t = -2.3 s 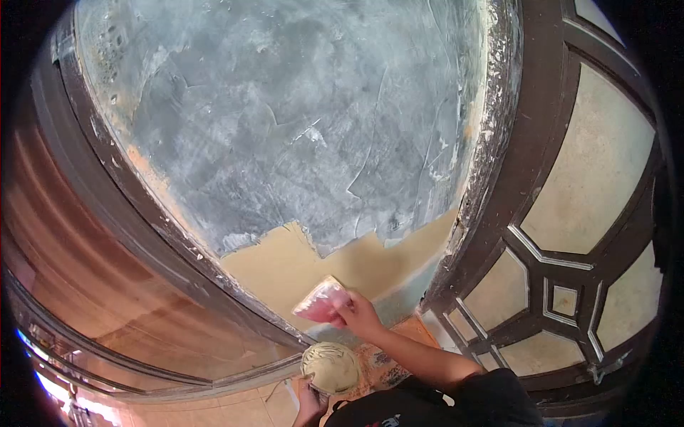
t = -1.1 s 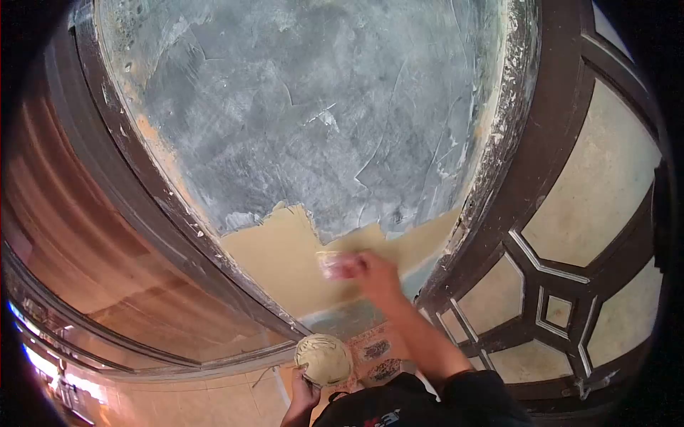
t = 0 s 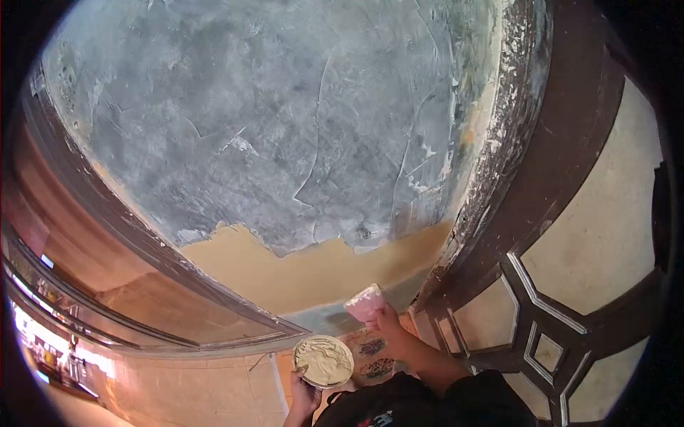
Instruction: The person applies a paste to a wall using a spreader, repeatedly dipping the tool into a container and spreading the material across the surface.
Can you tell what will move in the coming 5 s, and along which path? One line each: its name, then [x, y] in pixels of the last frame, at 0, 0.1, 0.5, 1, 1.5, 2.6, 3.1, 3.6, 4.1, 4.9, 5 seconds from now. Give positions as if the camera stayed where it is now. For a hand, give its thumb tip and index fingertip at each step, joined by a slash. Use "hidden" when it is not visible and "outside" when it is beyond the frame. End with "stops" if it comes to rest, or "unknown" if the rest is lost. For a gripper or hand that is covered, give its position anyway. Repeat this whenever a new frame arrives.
red plastic spreader: [366, 305] [371, 306] [390, 295] [413, 278] [398, 290] [338, 270] [334, 267] [329, 265] [338, 279] [345, 284] [344, 287]
round tub of cream paste: [323, 362] [323, 360] [346, 335] [372, 321] [374, 332] [327, 351] [323, 349] stops
left hand: [302, 370]/[312, 357] [303, 369]/[313, 355] [324, 351]/[331, 334] [363, 343]/[360, 324] [372, 351]/[364, 336] [304, 364]/[312, 348] [304, 356]/[311, 343] [302, 357]/[311, 343] stops
right hand: [372, 308]/[371, 306] [381, 309]/[379, 307] [409, 299]/[409, 289] [423, 305]/[421, 302] [409, 307]/[408, 301] [352, 271]/[347, 267] [352, 269]/[347, 267] [345, 267]/[340, 265] [352, 281]/[347, 278] [360, 284]/[356, 281] [358, 286]/[354, 284]

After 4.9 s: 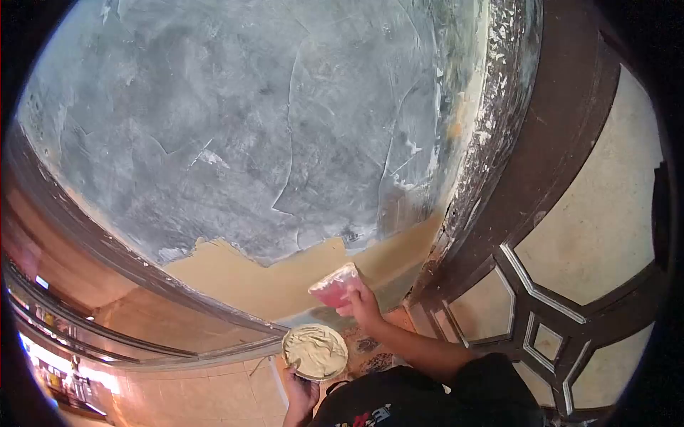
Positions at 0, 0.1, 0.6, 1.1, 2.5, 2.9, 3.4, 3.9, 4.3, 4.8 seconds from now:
red plastic spreader: [336, 287] [334, 290] [323, 285] [329, 280] [343, 286] [351, 311] [330, 316] [346, 315] [375, 298] [388, 329]
round tub of cream paste: [315, 352] [315, 353] [315, 353] [317, 355] [313, 357] [308, 359] [291, 370] [280, 373] [289, 368] [313, 360]
left hand: [294, 364]/[302, 349] [293, 364]/[301, 349] [293, 364]/[302, 349] [295, 365]/[304, 352] [292, 367]/[300, 352] [287, 369]/[297, 355] [272, 381]/[281, 366] [260, 381]/[271, 369] [268, 375]/[279, 364] [291, 368]/[302, 355]
right hand: [351, 286]/[346, 283] [349, 289]/[344, 286] [339, 287]/[335, 280] [345, 281]/[341, 277] [351, 287]/[352, 280] [362, 315]/[362, 311] [335, 316]/[342, 315] [354, 313]/[353, 314] [388, 293]/[383, 294] [395, 327]/[395, 330]

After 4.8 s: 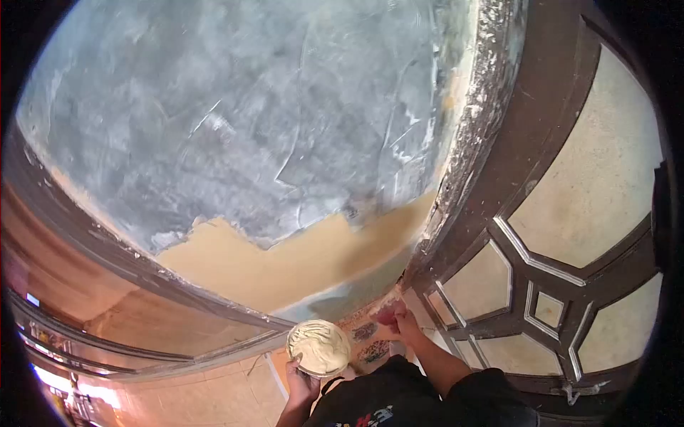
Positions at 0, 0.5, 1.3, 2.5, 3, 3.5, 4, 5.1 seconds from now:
red plastic spreader: [388, 312] [400, 253] [409, 260] [365, 282] [372, 273] [373, 285] [378, 288] [370, 282]
round tub of cream paste: [318, 348] [345, 335] [370, 304] [344, 327] [344, 328] [356, 325] [369, 333] [335, 356]
left hand: [297, 358]/[307, 344] [323, 348]/[331, 331] [359, 327]/[356, 309] [357, 351]/[336, 334] [329, 348]/[333, 330] [352, 345]/[349, 327] [355, 347]/[359, 336] [318, 371]/[324, 359]
right hand: [395, 309]/[394, 313] [407, 247]/[408, 250] [424, 270]/[421, 262] [371, 313]/[365, 306] [388, 296]/[386, 290] [388, 313]/[385, 303] [397, 286]/[395, 281] [380, 276]/[382, 279]

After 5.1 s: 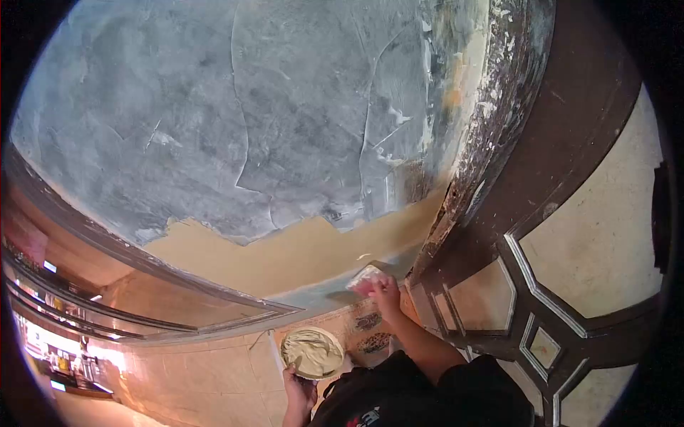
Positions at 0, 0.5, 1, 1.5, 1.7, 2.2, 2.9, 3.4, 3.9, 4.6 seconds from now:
red plastic spreader: [366, 281] [360, 278] [351, 284] [349, 293] [362, 275] [367, 269] [398, 274] [385, 268] [402, 256] [368, 280]
round tub of cream paste: [312, 353] [302, 347] [292, 343] [288, 338] [288, 335] [307, 328] [336, 324] [351, 325] [359, 326] [328, 325]
left hand: [290, 365]/[302, 353] [278, 357]/[291, 345] [267, 351]/[281, 340] [264, 344]/[278, 333] [264, 342]/[278, 331] [282, 334]/[295, 323] [311, 333]/[324, 320] [328, 337]/[338, 325] [337, 341]/[345, 329] [304, 346]/[313, 325]
right hand: [376, 277]/[380, 279] [367, 275]/[375, 272] [360, 284]/[363, 284] [357, 291]/[360, 294] [368, 271]/[371, 273] [374, 267]/[382, 264] [401, 273]/[405, 271] [385, 270]/[391, 264] [408, 251]/[411, 250] [384, 286]/[386, 275]

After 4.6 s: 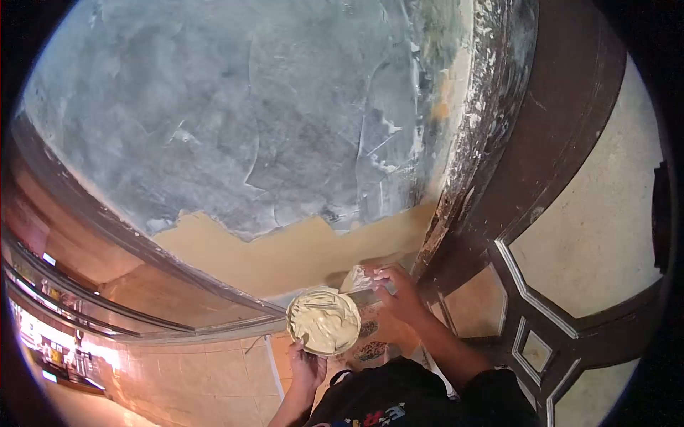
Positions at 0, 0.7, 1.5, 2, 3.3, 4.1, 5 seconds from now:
red plastic spreader: [362, 279] [320, 300] [370, 289] [386, 268] [397, 262] [391, 286] [342, 283]
round tub of cream paste: [323, 321] [300, 325] [323, 343] [319, 347] [333, 335] [336, 333] [296, 354]
left hand: [300, 340]/[309, 321] [292, 348]/[293, 329] [302, 355]/[312, 344] [298, 358]/[309, 347] [312, 346]/[321, 335] [315, 345]/[325, 335] [274, 363]/[286, 354]
right hand: [377, 285]/[379, 274] [329, 319]/[328, 315] [383, 286]/[386, 284] [390, 266]/[399, 267] [404, 258]/[403, 260] [395, 285]/[396, 286] [348, 283]/[348, 280]

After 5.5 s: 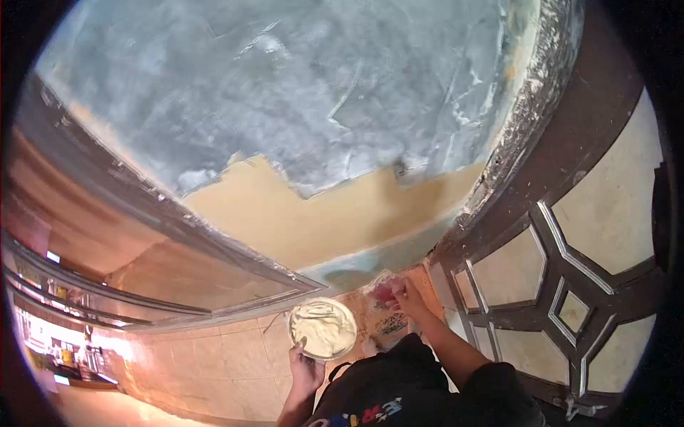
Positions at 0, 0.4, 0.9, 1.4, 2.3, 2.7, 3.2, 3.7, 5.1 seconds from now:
red plastic spreader: [384, 287] [355, 276] [324, 279] [310, 286] [416, 274] [449, 216] [446, 212] [443, 222] [424, 279]
round tub of cream paste: [322, 329] [322, 314] [317, 315] [322, 323] [349, 323] [364, 323] [393, 310] [402, 311] [394, 323]
left hand: [298, 343]/[311, 327] [301, 331]/[311, 313] [309, 336]/[309, 311] [304, 334]/[311, 314] [328, 335]/[340, 321] [345, 336]/[352, 322] [375, 323]/[380, 312] [388, 326]/[390, 314] [379, 343]/[381, 328]
right hand: [394, 293]/[395, 284] [374, 288]/[372, 278] [336, 304]/[329, 298] [327, 313]/[320, 310] [425, 268]/[422, 268] [459, 209]/[455, 213] [456, 211]/[453, 213] [451, 216]/[448, 219] [433, 279]/[431, 277]

